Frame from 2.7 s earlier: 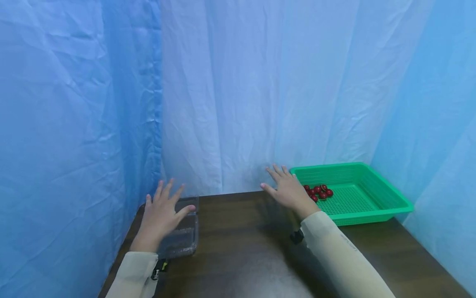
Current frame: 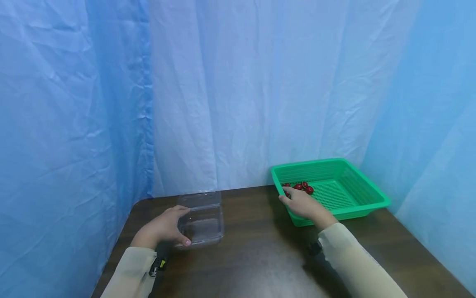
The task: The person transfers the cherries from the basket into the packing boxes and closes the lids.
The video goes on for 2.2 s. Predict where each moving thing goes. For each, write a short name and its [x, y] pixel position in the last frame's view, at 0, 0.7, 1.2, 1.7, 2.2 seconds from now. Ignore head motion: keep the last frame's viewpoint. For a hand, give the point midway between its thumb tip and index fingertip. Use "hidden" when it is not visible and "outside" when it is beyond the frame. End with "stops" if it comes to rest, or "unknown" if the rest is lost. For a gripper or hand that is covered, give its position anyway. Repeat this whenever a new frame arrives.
green plastic basket: [329, 191] [312, 192] [305, 192] [301, 194] [300, 195]
right hand: [277, 191] [261, 192] [254, 194] [250, 199] [266, 174]

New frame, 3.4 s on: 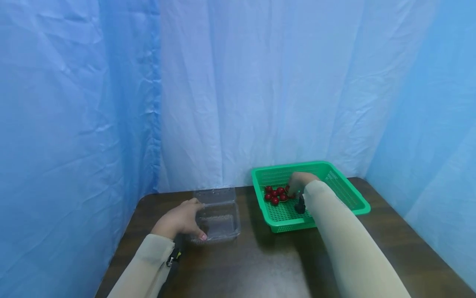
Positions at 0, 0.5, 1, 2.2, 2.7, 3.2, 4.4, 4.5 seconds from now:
right hand: [285, 190] [286, 192] [290, 185] [288, 179] [291, 181] [276, 174] [203, 230] [201, 232]

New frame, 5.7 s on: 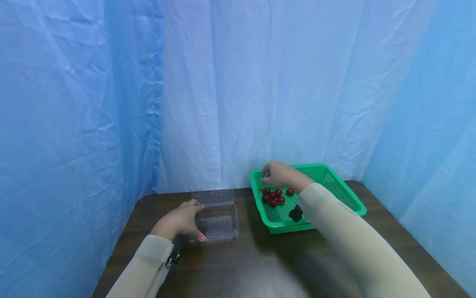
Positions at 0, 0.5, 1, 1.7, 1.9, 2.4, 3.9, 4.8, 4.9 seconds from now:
red cherry: [290, 192] [290, 192] [290, 192] [289, 195] [289, 195] [288, 193] [219, 217] [209, 226] [209, 231]
right hand: [258, 180] [277, 183] [283, 189] [287, 194] [287, 192] [286, 192] [218, 217] [207, 234] [208, 232]

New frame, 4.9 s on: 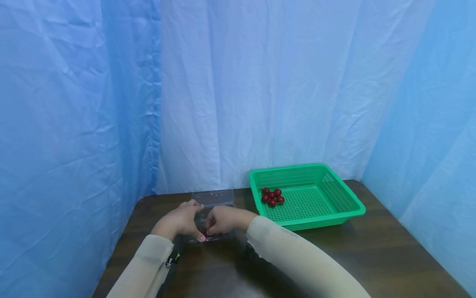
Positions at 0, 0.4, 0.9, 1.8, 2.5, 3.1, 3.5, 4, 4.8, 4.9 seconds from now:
red cherry: [277, 192] [277, 192] [277, 192] [277, 192] [278, 194] [280, 192] [276, 187] [264, 177] [220, 205] [216, 210]
right hand: [207, 233] [221, 208] [244, 186] [272, 184] [271, 191] [279, 189] [275, 183] [259, 175] [218, 205] [214, 210]

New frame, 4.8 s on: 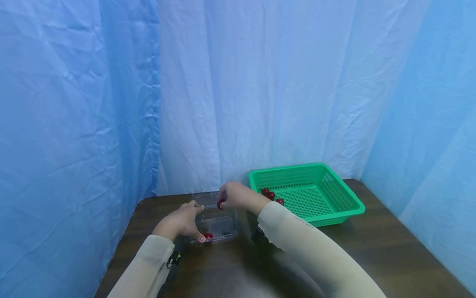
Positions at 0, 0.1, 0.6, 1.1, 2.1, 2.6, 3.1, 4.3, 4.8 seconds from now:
red cherry: [220, 205] [216, 210] [204, 222] [199, 228] stops
red cherry: [280, 202] [280, 202] [280, 202] [280, 202] [280, 202] [280, 202] [280, 202] [281, 195] [265, 186]
right hand: [218, 206] [214, 211] [202, 225] [200, 227] [254, 183] [273, 190] [272, 196] [276, 195] [264, 185]

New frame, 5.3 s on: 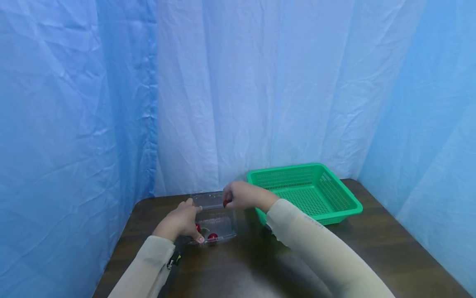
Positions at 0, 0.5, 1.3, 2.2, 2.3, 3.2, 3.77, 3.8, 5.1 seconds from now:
red cherry: [226, 203] [207, 228] [206, 235] stops
red cherry: [269, 196] [269, 196] [269, 196] [269, 196] [269, 196] [270, 196] [271, 193] [271, 192] [216, 200]
right hand: [224, 206] [206, 230] [208, 221] [259, 181] [263, 184] [265, 195] [266, 192] [266, 191] [214, 203]

